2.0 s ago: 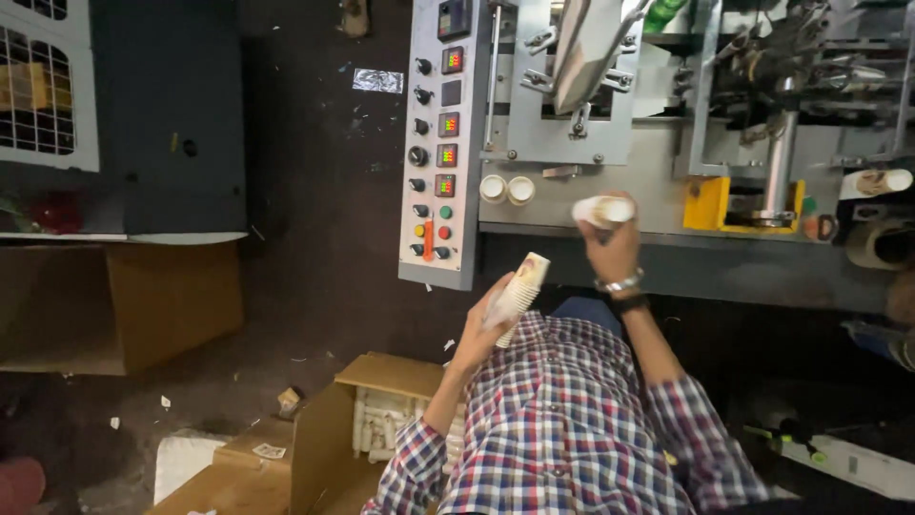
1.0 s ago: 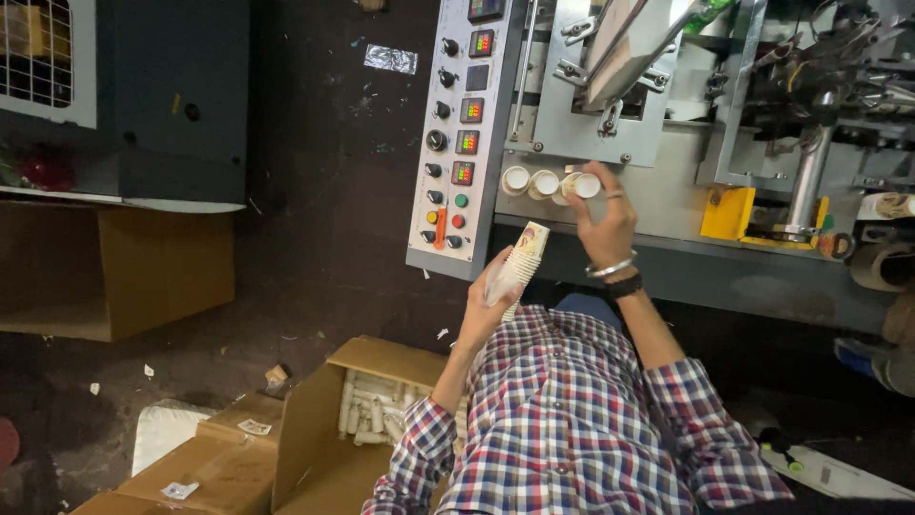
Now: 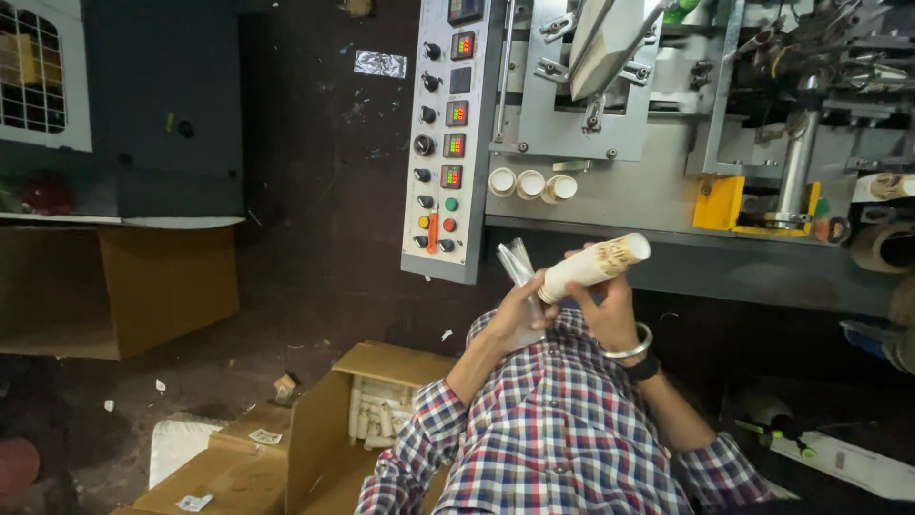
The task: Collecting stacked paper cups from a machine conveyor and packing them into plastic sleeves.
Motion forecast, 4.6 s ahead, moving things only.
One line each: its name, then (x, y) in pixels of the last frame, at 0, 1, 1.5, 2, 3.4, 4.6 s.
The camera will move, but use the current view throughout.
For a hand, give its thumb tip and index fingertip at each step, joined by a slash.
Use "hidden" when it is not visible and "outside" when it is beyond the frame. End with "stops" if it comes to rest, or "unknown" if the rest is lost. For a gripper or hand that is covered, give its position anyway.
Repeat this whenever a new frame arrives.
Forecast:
stack of paper cups: (592, 266) (546, 179) stops
short stack of paper cups: hidden (557, 270) (565, 267) (558, 264) (656, 185) (656, 185)
bundle of clear plastic sleeves: (520, 279) (494, 274) (502, 265) (502, 260) (567, 245) (560, 245)
left hand: (536, 272)/(557, 270) (510, 268)/(528, 262) (517, 258)/(545, 265) (522, 258)/(538, 247) (577, 254)/(586, 255) (574, 265)/(578, 257)
right hand: (567, 284)/(586, 247) (572, 241)/(599, 212) (586, 203)/(619, 174) (570, 251)/(593, 210) (588, 245)/(594, 246) (613, 229)/(609, 231)

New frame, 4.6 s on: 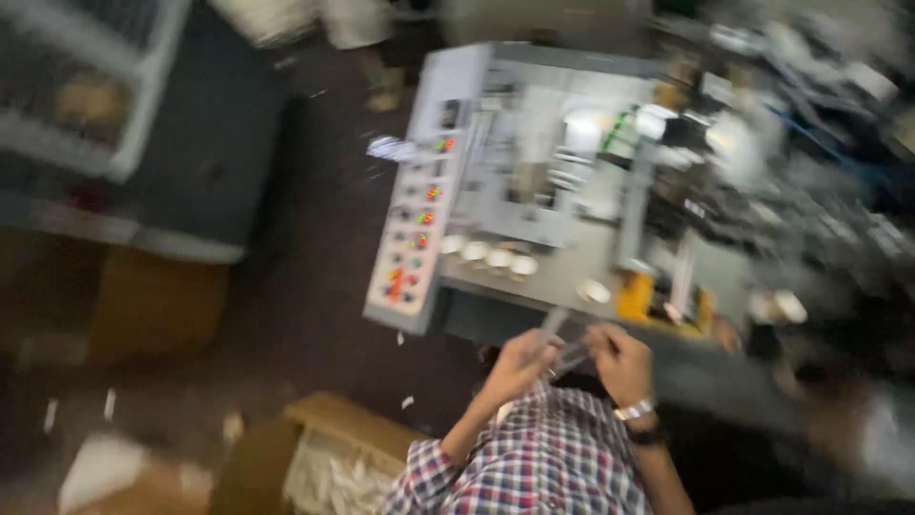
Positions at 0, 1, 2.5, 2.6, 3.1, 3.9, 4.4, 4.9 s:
stack of paper cups: (523, 266) (523, 266) (523, 266) (523, 266) (551, 305) (530, 445) outside hidden
bundle of clear plastic sleeves: (545, 336) (466, 379) (567, 375) (529, 342) (527, 342) (490, 404) (405, 512) (479, 414)
clear plastic sleeve: (575, 351) (554, 369) (556, 432) (560, 429) (584, 314) (514, 447) outside hidden
left hand: (554, 356)/(559, 351) (486, 361)/(491, 360) (557, 397)/(562, 394) (551, 370)/(555, 372) (533, 310)/(534, 311) (506, 418)/(518, 414) outside (495, 422)/(495, 408)
right hand: (593, 331)/(589, 332) (652, 354)/(643, 346) (567, 397)/(557, 387) (573, 390)/(565, 391) (551, 312)/(559, 288) (531, 373)/(524, 373) (497, 422)/(493, 405) (510, 380)/(524, 400)

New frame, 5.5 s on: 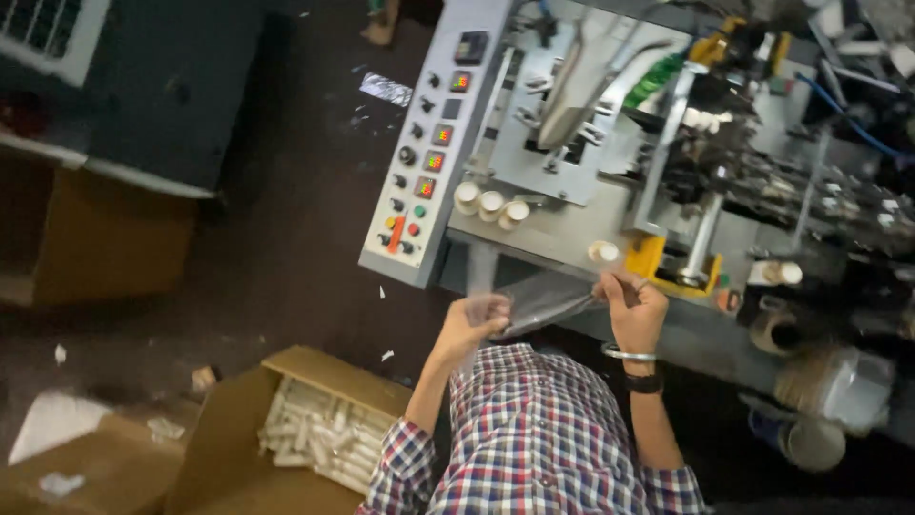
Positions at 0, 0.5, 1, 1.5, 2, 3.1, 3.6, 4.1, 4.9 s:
stack of paper cups: hidden hidden hidden hidden hidden outside outside outside (619, 331)
bundle of clear plastic sleeves: (480, 279) (447, 264) (487, 280) (532, 324) (512, 275) hidden (510, 306) (582, 269) (570, 342)
clear plastic sleeve: (549, 302) (543, 332) (528, 347) (538, 372) (547, 233) hidden hidden hidden hidden
left hand: (509, 325)/(510, 306) (477, 276)/(487, 283) (511, 292)/(515, 305) (510, 336)/(526, 328) (508, 230)/(510, 228) unknown
right hand: (608, 276)/(606, 272) (636, 328)/(592, 314) (548, 295)/(538, 297) (524, 343)/(516, 334) (536, 219)/(537, 210) (595, 326)/(591, 310) outside unknown

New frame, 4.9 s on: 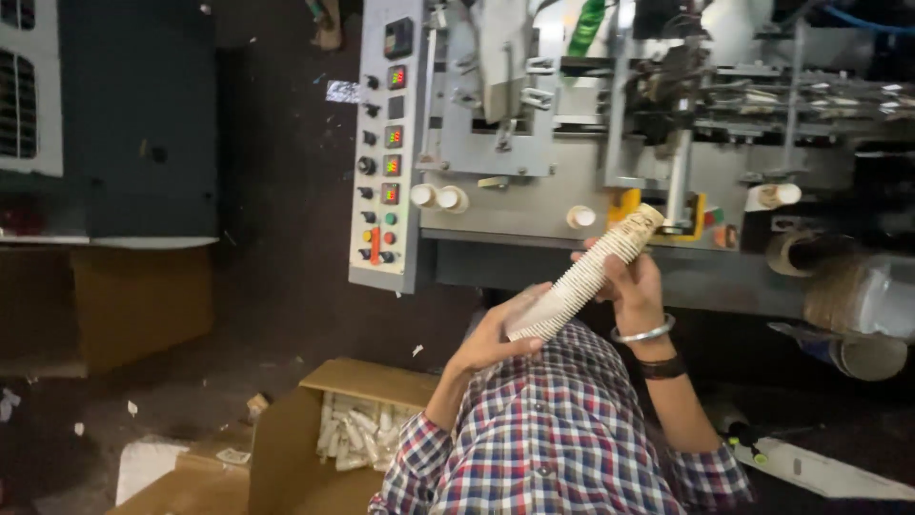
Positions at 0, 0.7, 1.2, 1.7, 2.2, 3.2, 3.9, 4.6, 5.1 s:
short stack of paper cups: (580, 217) (580, 217) (580, 217) (580, 217) (580, 217) hidden (626, 235) (654, 242) (654, 242)
stack of paper cups: (626, 237) (535, 217) (522, 215) stops
stack of paper cups: (560, 298) (461, 308) (467, 296) (526, 286) (634, 246) (559, 233) (555, 223) stops
bundle of clear plastic sleeves: (523, 318) (450, 324) (454, 314) (460, 270) (479, 284) (494, 276) (507, 280) (507, 286) (515, 255)
clear plastic sleeve: hidden hidden hidden hidden hidden hidden hidden (565, 278) (523, 322)
left hand: (540, 343)/(548, 290) (471, 327)/(464, 292) (474, 313)/(466, 282) (477, 273)/(509, 274) (462, 273)/(496, 267) (487, 290)/(493, 289) (499, 284)/(504, 284) (517, 303)/(513, 285) (539, 279)/(548, 279)
right hand: (611, 259)/(610, 233) (520, 231)/(544, 209) (515, 230)/(539, 195) (522, 297)/(554, 261) (609, 239)/(640, 230) (549, 244)/(578, 215) (616, 234)/(656, 214) (625, 268)/(619, 261) (569, 269)/(559, 263)

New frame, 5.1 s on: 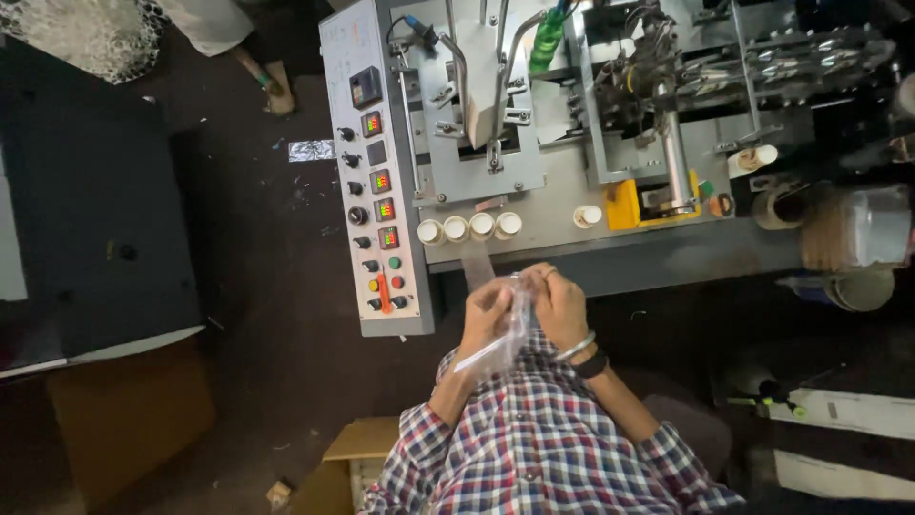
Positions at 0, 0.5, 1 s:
stack of paper cups: (508, 225) (508, 225) (529, 245)
bundle of clear plastic sleeves: (480, 275) (542, 317) (522, 301)
clear plastic sleeve: (503, 336) (530, 361) (551, 277)
left hand: (508, 291)/(516, 290) (526, 337)/(532, 327) (510, 248)/(511, 244)
right hand: (533, 276)/(523, 273) (527, 337)/(524, 341) (522, 232)/(528, 216)

